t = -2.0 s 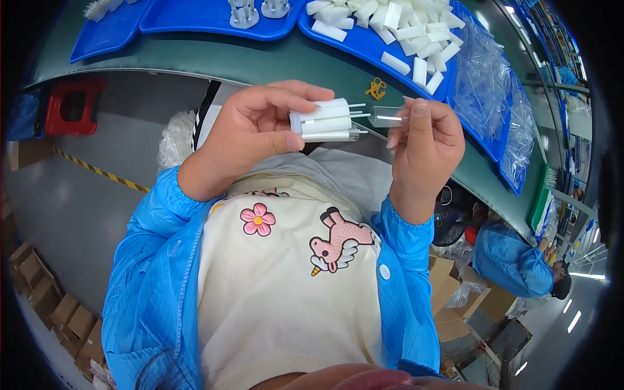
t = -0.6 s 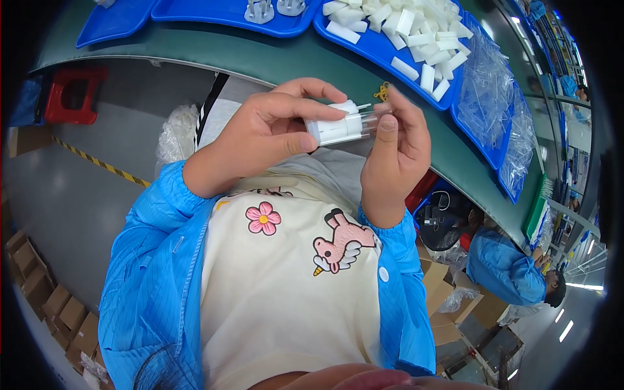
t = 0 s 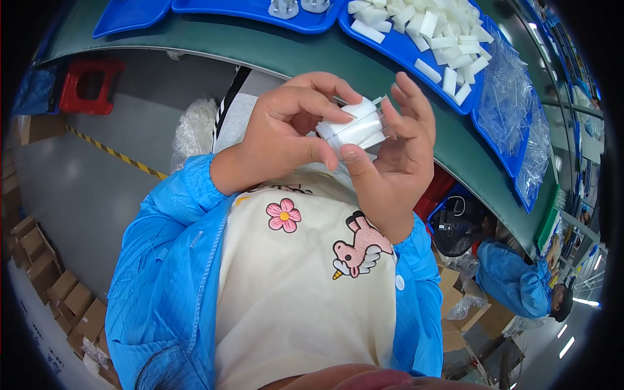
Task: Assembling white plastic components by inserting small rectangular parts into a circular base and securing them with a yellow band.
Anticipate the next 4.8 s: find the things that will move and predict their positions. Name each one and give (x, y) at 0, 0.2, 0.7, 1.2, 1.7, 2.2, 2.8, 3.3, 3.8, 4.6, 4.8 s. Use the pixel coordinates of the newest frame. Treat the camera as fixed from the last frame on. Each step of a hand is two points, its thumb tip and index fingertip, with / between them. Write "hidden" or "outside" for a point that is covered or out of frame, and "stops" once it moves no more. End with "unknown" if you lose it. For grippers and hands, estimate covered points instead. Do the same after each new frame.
white cylindrical pronged assembly: (353, 127) (341, 121) (356, 113) (334, 92) (355, 101) (362, 115) (348, 123) (348, 128) (348, 129) (327, 89) (335, 99)
clear plastic sleeve: hidden hidden hidden hidden (497, 110) (418, 123) (388, 130) (372, 132) (368, 127) hidden hidden
left hand: (332, 178)/(347, 121) (318, 175)/(329, 119) (330, 149)/(342, 101) (302, 103)/(325, 68) (329, 105)/(345, 71) (341, 143)/(355, 101) (328, 151)/(347, 119) (330, 150)/(348, 118) (333, 168)/(349, 126) (297, 84)/(311, 56) (302, 94)/(325, 72)
right hand: (341, 147)/(385, 106) (329, 143)/(372, 105) (400, 109)/(420, 88) (507, 97)/(517, 88) (509, 106)/(514, 95) (426, 133)/(432, 112) (399, 141)/(405, 123) (389, 146)/(397, 128) (369, 134)/(406, 108) (485, 111)/(498, 104) (484, 109)/(493, 104)

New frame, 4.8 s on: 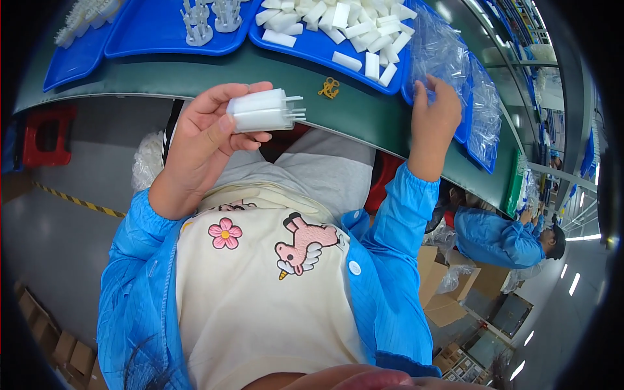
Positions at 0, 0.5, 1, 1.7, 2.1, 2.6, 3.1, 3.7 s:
white cylindrical pronged assembly: (259, 110) (271, 112) (277, 125) (274, 132) (272, 136) (267, 137) (261, 124) (254, 106)
clear plastic sleeve: hidden (381, 99) (335, 120) (317, 127) (302, 133) (300, 124) hidden hidden
left hand: (227, 113)/(247, 86) (257, 146)/(261, 103) (263, 155)/(267, 117) (256, 151)/(273, 126) (262, 162)/(274, 135) (260, 178)/(273, 123) (250, 167)/(252, 109) (229, 119)/(248, 81)
right hand: (420, 85)/(429, 78) (405, 104)/(397, 94) (351, 111)/(347, 103) (338, 122)/(334, 115) (316, 130)/(317, 124) (299, 133)/(322, 104) (296, 132)/(315, 91) (425, 78)/(437, 70)

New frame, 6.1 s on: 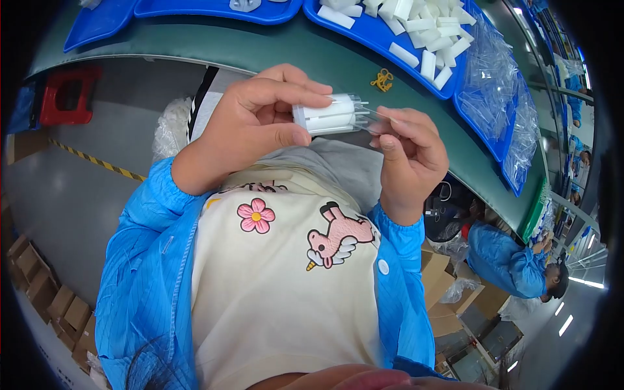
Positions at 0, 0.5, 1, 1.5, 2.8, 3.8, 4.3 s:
white cylindrical pronged assembly: (327, 115) (316, 125) (324, 116) (319, 117) (291, 94) (297, 83) (319, 108)
clear plastic sleeve: (375, 122) (362, 131) (358, 115) (347, 113) hidden hidden hidden
yellow rubber band: hidden hidden hidden hidden (420, 72) (378, 102) (364, 102)
left hand: (308, 147)/(324, 104) (298, 152)/(322, 120) (308, 150)/(327, 114) (304, 159)/(321, 116) (322, 128)/(325, 90) (343, 106)/(328, 71) (358, 143)/(359, 106)
right hand: (376, 137)/(387, 122) (365, 144)/(376, 122) (362, 127)/(376, 102) (338, 125)/(373, 96) (421, 73)/(421, 76) (406, 98)/(396, 101) (385, 98)/(385, 100)

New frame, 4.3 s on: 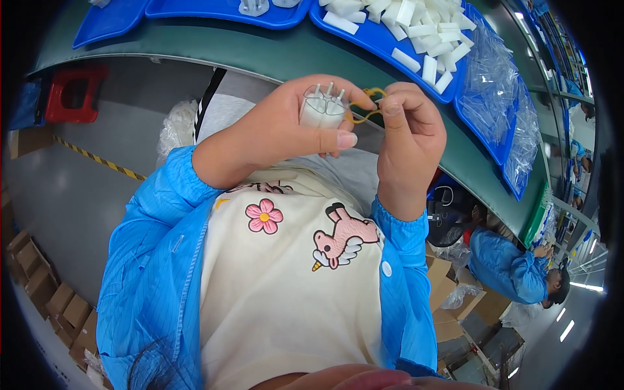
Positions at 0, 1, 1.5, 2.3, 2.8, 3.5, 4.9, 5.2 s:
white cylindrical pronged assembly: (323, 110) (297, 131) (333, 140) (106, 4) outside outside hidden hidden
yellow rubber band: (367, 105) (350, 196) (333, 142) hidden hidden hidden hidden hidden
round pronged plastic base: (253, 6) (253, 6) (253, 6) (253, 6) (253, 6) (253, 6) outside (247, 28)
left hand: (360, 144)/(362, 109) (299, 178)/(322, 122) (320, 153)/(369, 80) (115, 2)/outside outside unknown
right hand: (387, 101)/(387, 104) (380, 212)/(378, 221) (317, 171)/(325, 126) (391, 123)/(395, 118) (380, 119)/(382, 113) (368, 127)/(372, 122) (412, 62)/(415, 45) (351, 30)/(345, 13)

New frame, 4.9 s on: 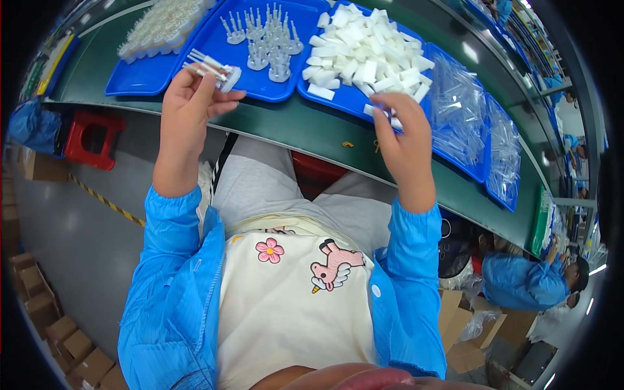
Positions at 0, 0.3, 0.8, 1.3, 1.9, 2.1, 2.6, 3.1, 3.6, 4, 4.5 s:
round pronged plastic base: (220, 74) (254, 101) (245, 107) (322, 137) (323, 150) (318, 142) (284, 135) (321, 146) (319, 153) (321, 159) (305, 150)
white rectangular block: hidden hidden hidden (391, 123) (337, 151) (332, 143) (285, 141) (332, 161) (330, 167) (333, 169) hidden
white rectangular block: (373, 111) (373, 111) (373, 111) (373, 111) (373, 111) (389, 113) (381, 116) (392, 134) (358, 154) (336, 157) hidden
left hand: (213, 75)/(219, 68) (243, 112)/(251, 91) (239, 113)/(238, 93) (309, 147)/(321, 115) (317, 167)/(330, 139) (315, 162)/(322, 132) (273, 141)/(278, 114) (308, 167)/(317, 139) (307, 173)/(320, 149) (309, 176)/(327, 145) (302, 165)/(308, 136)
right hand: (381, 113)/(380, 99) (334, 96)/(327, 82) (373, 77)/(374, 76) (400, 136)/(405, 126) (345, 162)/(348, 146) (392, 125)/(393, 115) (382, 126)/(386, 115) (403, 140)/(404, 129) (372, 157)/(379, 138) (355, 160)/(358, 146) (389, 132)/(397, 118)

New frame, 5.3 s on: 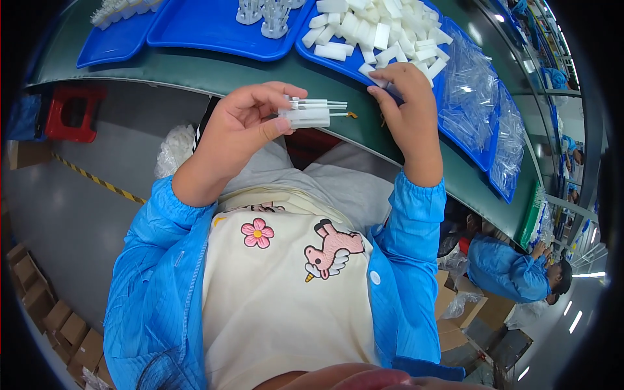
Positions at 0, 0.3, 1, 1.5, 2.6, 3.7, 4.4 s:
round pronged plastic base: (292, 113) (293, 111) (304, 121) (309, 131) (292, 114) (298, 112) (307, 124)
white rectangular block: (374, 76) (390, 85) (356, 121) (326, 135) hidden hidden hidden
white rectangular block: hidden hidden hidden hidden hidden (417, 52) (385, 117)
left hand: (286, 126)/(292, 109) (289, 130)/(297, 88) (300, 142)/(308, 100) (305, 148)/(319, 113) (288, 136)/(298, 99) (290, 124)/(298, 84) (300, 145)/(309, 105)
right hand: (377, 88)/(378, 76) (398, 87)/(399, 83) (366, 110)/(371, 130) (346, 117)/(352, 133) (423, 71)/(428, 63) (421, 60)/(429, 52) (394, 122)/(394, 105)

